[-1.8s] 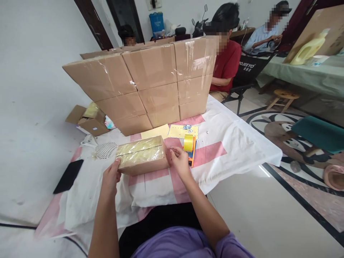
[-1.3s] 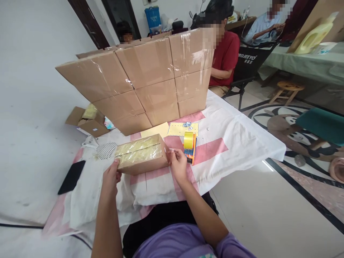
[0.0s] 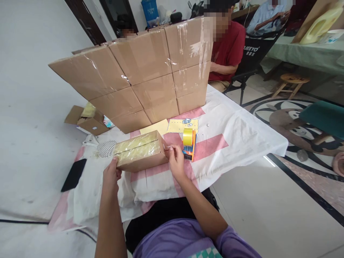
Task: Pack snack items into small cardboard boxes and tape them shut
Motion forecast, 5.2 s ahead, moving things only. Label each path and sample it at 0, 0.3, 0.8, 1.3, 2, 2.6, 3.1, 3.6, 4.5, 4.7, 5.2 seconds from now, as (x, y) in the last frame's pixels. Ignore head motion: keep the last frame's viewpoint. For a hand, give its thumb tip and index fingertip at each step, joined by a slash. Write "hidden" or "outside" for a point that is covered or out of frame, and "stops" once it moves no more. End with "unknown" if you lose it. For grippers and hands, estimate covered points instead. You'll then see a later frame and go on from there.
small white sticker: (169, 147) (170, 148) (170, 145) (173, 137) (174, 134) (172, 136) (171, 136) (191, 118) hidden hidden hidden
right hand: (172, 148)/(168, 149) (173, 149)/(169, 150) (172, 145)/(169, 149) (174, 136)/(174, 140) (174, 134)/(175, 135) (172, 136)/(172, 138) (173, 133)/(172, 138) (189, 116)/(191, 118) (170, 149)/(165, 147) (168, 149)/(163, 147) (168, 154)/(163, 151)

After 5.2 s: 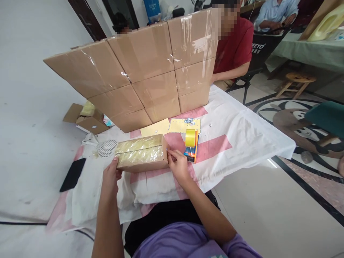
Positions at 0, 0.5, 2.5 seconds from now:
small taped cardboard box: (142, 153) (141, 154) (138, 143)
small white sticker: (167, 151) (167, 153) (172, 145)
left hand: (117, 157)/(115, 169) (118, 156)/(114, 168) (112, 131)/(122, 132)
right hand: (169, 155)/(164, 152) (170, 165)/(165, 151) (171, 166)/(170, 149)

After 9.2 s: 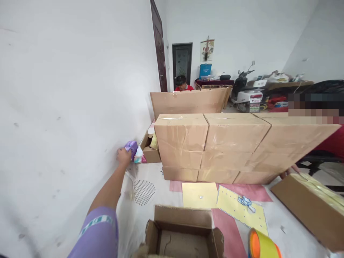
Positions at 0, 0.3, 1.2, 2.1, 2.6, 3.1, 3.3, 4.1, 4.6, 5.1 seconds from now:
small taped cardboard box: (183, 237) (182, 248) (177, 253) (178, 243) outside outside (179, 256) outside (182, 257) outside
purple snack packet: (132, 148) (118, 151) outside outside outside outside outside outside outside hidden
left hand: (132, 147)/(128, 147) (105, 155)/(97, 151) (180, 257)/(177, 241) (175, 246)/(171, 244) outside/(180, 247) outside/(122, 245) outside/(131, 257) outside outside/(148, 254) outside/(154, 257)

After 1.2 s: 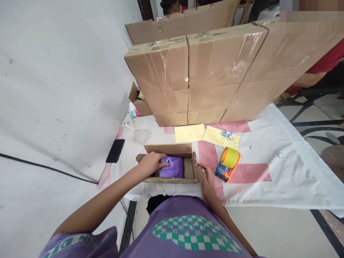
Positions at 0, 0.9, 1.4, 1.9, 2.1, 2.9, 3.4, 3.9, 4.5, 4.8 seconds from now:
left hand: (169, 164)/(168, 158) (166, 161)/(164, 160) (165, 176)/(171, 162) (127, 183)/(126, 160) (146, 198)/(133, 164) (152, 185)/(152, 177) (149, 174)/(144, 162) (149, 174)/(149, 163) (169, 174)/(170, 163) (170, 175)/(170, 162)
right hand: (202, 170)/(199, 166) (200, 171)/(197, 167) (198, 172)/(196, 167) (199, 173)/(192, 166) (195, 166)/(187, 165) (189, 166)/(188, 163) (190, 166)/(196, 149) (194, 169)/(190, 161) (191, 166)/(187, 161) (192, 166)/(187, 161)

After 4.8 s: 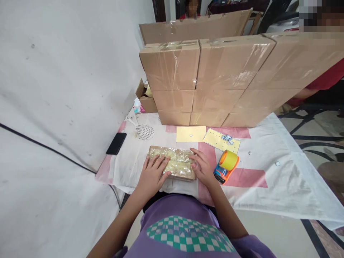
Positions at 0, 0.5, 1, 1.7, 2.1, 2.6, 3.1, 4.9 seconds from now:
left hand: (169, 171)/(170, 158) (167, 174)/(169, 164) (167, 175)/(170, 163) (171, 176)/(174, 165) (173, 176)/(173, 166) (172, 176)/(173, 166) (173, 176)/(174, 163) unknown
right hand: (191, 164)/(187, 159) (238, 179)/(231, 171) (242, 185)/(242, 176) (227, 168)/(222, 163) stops

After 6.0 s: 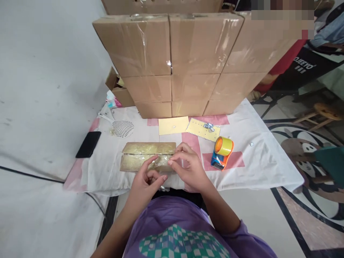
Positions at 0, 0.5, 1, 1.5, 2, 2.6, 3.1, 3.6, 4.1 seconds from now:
strip of clear tape: (164, 168) (165, 155) (167, 154) hidden hidden hidden hidden hidden hidden
small white sticker: hidden hidden hidden hidden hidden (217, 123) (179, 157) (177, 157) (176, 158)
left hand: (167, 174)/(159, 156) (164, 161)/(162, 150) (163, 163)/(166, 158) (170, 173)/(167, 167) stops
right hand: (169, 159)/(169, 163) (165, 147)/(166, 149) (166, 150)/(167, 148) (207, 121)/(207, 122) (211, 127)/(209, 126) (218, 123)/(215, 120) (180, 156)/(180, 156) (178, 158)/(179, 153) (178, 165)/(174, 158)

